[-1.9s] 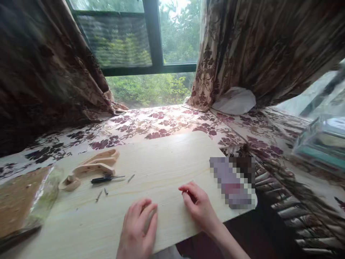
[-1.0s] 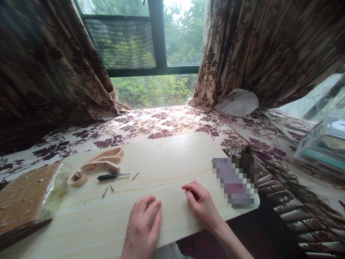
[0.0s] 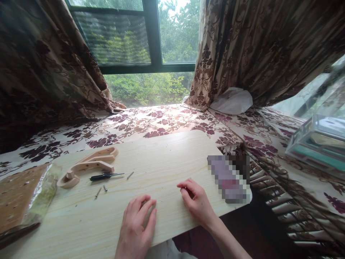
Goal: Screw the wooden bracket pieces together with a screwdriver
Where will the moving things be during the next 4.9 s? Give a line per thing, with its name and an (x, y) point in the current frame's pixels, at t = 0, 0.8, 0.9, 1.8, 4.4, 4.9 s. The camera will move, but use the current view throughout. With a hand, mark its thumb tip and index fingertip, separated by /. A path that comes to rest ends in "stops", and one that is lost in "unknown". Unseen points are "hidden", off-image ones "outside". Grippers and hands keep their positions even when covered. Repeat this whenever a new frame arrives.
tape-wrapped cardboard block with green print: (24, 201) (24, 201) (24, 201) (24, 201) outside outside
black-handled screwdriver: (105, 176) (105, 176) (105, 176) (105, 176) hidden (152, 164)
left hand: (153, 211)/(156, 203) (153, 210)/(156, 201) (153, 210)/(156, 201) (154, 211)/(156, 202) outside outside
right hand: (183, 189)/(177, 189) (184, 189)/(177, 189) (184, 189)/(177, 189) (184, 189)/(177, 189) (78, 191)/(82, 180) (138, 159)/(141, 153)

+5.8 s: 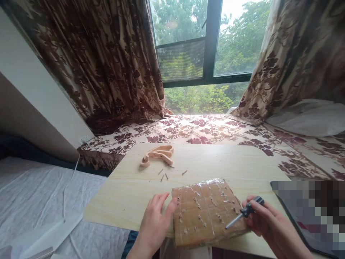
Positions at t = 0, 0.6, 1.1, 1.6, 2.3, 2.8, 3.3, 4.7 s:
tape-wrapped cardboard block with green print: (208, 212) (203, 189) (209, 219) (210, 211) (216, 213) (212, 221) (208, 214) (210, 211)
black-handled screwdriver: (246, 211) (244, 205) (262, 214) (276, 207) (243, 185) (232, 201) (242, 199) (264, 212)
curved wooden bracket: (157, 155) (157, 155) (157, 155) (157, 155) (157, 155) (157, 155) (156, 155) (233, 206)
left hand: (174, 200)/(173, 194) (177, 204)/(168, 182) (171, 251)/(169, 239) (182, 236)/(180, 222) (185, 223)/(180, 199) (191, 184)/(191, 181) (148, 154)/(144, 152) (191, 192)/(188, 177)
right hand: (251, 200)/(247, 198) (254, 191)/(245, 193) (258, 208)/(252, 211) (275, 194)/(268, 196) (240, 189)/(236, 188) (224, 201)/(223, 204) (233, 199)/(231, 196) (243, 198)/(243, 195)

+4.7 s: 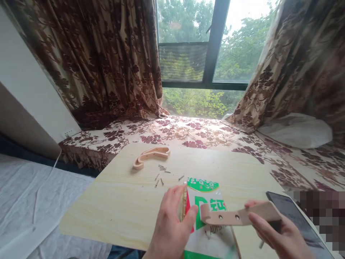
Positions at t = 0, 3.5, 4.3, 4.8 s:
black-handled screwdriver: (271, 229) (249, 201) (233, 184) (248, 196)
curved wooden bracket: (232, 217) (209, 193) (201, 182) (208, 191)
left hand: (191, 204)/(187, 185) (196, 206)/(197, 182) (183, 195)/(184, 182) (190, 203)/(184, 184)
right hand: (248, 212)/(245, 207) (228, 195)/(228, 199) (218, 181)/(217, 185) (229, 190)/(227, 194)

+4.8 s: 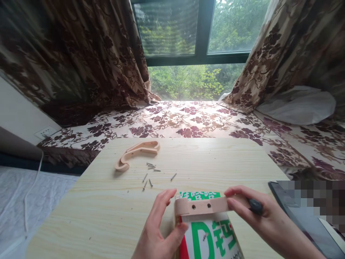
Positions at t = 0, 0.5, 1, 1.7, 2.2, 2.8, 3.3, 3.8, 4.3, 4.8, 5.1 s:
black-handled screwdriver: (254, 206) (257, 212) (251, 206) (250, 205) (248, 204) (245, 201) (245, 201) (244, 201) (266, 199) (310, 230) (259, 215)
curved wooden bracket: (202, 206) (201, 209) (200, 205) (201, 205) (201, 206) (215, 205) (219, 205) stops
left hand: (180, 218)/(173, 191) (175, 216)/(176, 198) (175, 212)/(176, 199) (167, 206)/(168, 190) unknown
right hand: (228, 199)/(226, 200) (230, 201)/(226, 204) (225, 197)/(224, 199) (226, 197)/(224, 201) (226, 199)/(225, 203) (229, 199)/(226, 202) (229, 198)/(226, 201) (229, 199)/(226, 201) (253, 195)/(242, 181) (320, 215)/(311, 224) (258, 208)/(261, 216)

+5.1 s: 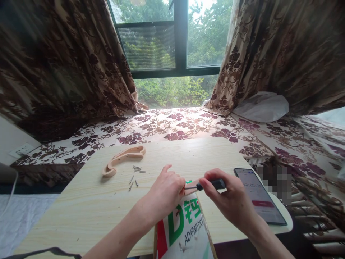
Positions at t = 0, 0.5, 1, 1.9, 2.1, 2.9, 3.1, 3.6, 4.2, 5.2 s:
black-handled screwdriver: (204, 186) (201, 186) (200, 185) (197, 183) (195, 182) (195, 179) (194, 180) (193, 179) (191, 179) (191, 174)
curved wooden bracket: (189, 188) (189, 190) (189, 190) (186, 191) (185, 191) (177, 194) (177, 194) (181, 192) (183, 191) (186, 192)
left hand: (181, 187)/(180, 197) (184, 187)/(180, 197) (184, 187)/(180, 197) (178, 191)/(179, 197) (178, 192)/(179, 197) (175, 187)/(178, 189) (173, 188)/(173, 198) (175, 193)/(176, 196) (177, 192)/(177, 196) (182, 188)/(177, 197)
right hand: (203, 180)/(206, 186) (198, 181)/(201, 187) (198, 181)/(201, 188) (196, 176)/(199, 184) (193, 175)/(197, 184) (191, 174)/(194, 181) (191, 175)/(194, 182) (190, 173)/(193, 180) (188, 173)/(191, 181) (187, 176)/(190, 178)

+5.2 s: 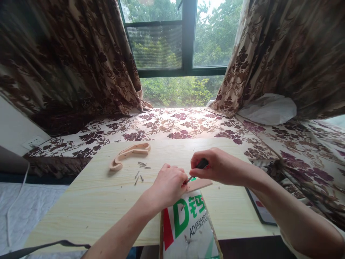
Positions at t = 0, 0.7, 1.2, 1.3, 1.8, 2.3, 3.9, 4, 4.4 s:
black-handled screwdriver: (197, 170) (191, 172) (193, 169) (191, 170) (194, 169) (191, 168) (192, 171) (192, 172) (189, 174)
right hand: (194, 171)/(197, 174) (201, 171)/(191, 178) (197, 169)/(191, 169) (195, 169)/(191, 172) (199, 170)/(189, 170) (193, 169)/(191, 172) (197, 172)/(194, 175) (197, 172)/(195, 174) (195, 171)/(192, 178)

